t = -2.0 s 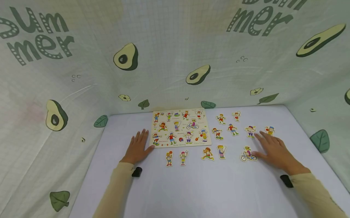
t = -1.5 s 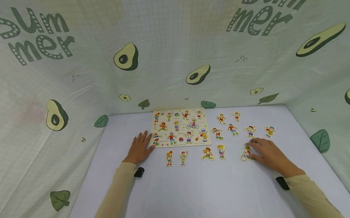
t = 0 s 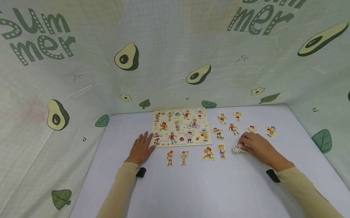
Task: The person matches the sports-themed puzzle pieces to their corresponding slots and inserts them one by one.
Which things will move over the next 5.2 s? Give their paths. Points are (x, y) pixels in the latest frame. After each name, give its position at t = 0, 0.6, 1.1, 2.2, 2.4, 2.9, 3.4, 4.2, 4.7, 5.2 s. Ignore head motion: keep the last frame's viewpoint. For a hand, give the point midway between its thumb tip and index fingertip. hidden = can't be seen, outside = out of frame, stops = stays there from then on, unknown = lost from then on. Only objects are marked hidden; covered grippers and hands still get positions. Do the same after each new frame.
cyclist puzzle piece: (240, 147) (226, 139) (217, 134) (201, 127) (199, 126) (196, 123) (193, 123) stops
right hand: (244, 148) (230, 140) (219, 134) (202, 126) (200, 125) (196, 122) (194, 122) (192, 124) (196, 123) (211, 127)

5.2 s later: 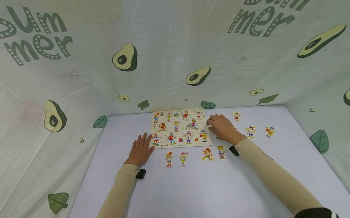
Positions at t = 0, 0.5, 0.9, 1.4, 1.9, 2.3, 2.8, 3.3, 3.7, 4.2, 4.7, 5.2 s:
puzzle piece of child in purple with bat: (221, 153) (221, 153) (221, 153) (222, 152) (222, 152) (220, 149) (213, 140) (205, 135) (196, 131) (188, 129) (183, 126) (179, 125)
right hand: (210, 128) (222, 140) (225, 149) (224, 155) (223, 154) (221, 149) (214, 140) (205, 134) (196, 131) (189, 129) (183, 126) (179, 125)

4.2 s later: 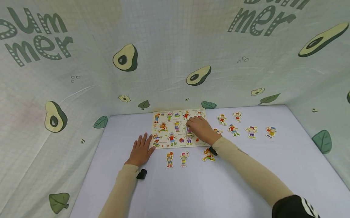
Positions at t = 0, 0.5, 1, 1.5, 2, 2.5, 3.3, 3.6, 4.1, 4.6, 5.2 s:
puzzle piece of child in purple with bat: (189, 129) (184, 126) (180, 125) (177, 126) stops
right hand: (189, 129) (184, 126) (180, 125) (177, 126) (177, 127) (180, 127) (203, 141) (209, 149) (211, 159) stops

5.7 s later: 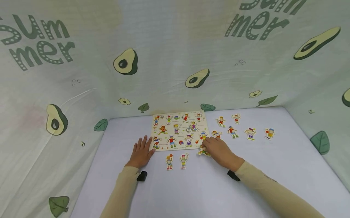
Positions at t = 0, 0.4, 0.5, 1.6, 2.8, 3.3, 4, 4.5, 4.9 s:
running child puzzle piece: (203, 150) (197, 142) (195, 140) (173, 130) (162, 129) stops
right hand: (205, 151) (199, 142) (196, 140) (173, 130) (162, 129) (161, 129) (175, 137) (183, 154) (185, 163)

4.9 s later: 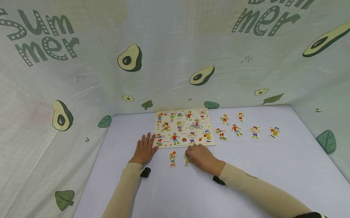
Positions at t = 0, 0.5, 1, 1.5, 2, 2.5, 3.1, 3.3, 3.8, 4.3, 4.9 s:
badminton player puzzle piece: (186, 159) (187, 159) (186, 158) (188, 152) (191, 139) (188, 127) (180, 119) (179, 118) (173, 117) stops
right hand: (189, 161) (188, 161) (186, 161) (188, 154) (190, 140) (187, 128) (180, 119) (178, 118) (174, 118) stops

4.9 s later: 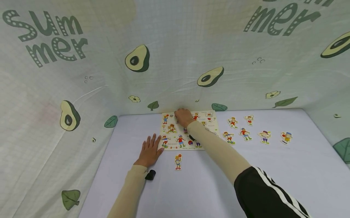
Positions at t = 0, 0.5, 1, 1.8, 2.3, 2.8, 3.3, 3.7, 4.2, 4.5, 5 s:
basketball player puzzle piece: (178, 162) (178, 162) (178, 162) (178, 162) (178, 162) (178, 162) (179, 159) (181, 147) (182, 129) (179, 124) (173, 121)
right hand: (178, 118) (179, 119) (184, 138) (180, 165) (179, 165) (179, 163) (181, 159) (183, 147) (181, 131) (179, 126) (174, 121)

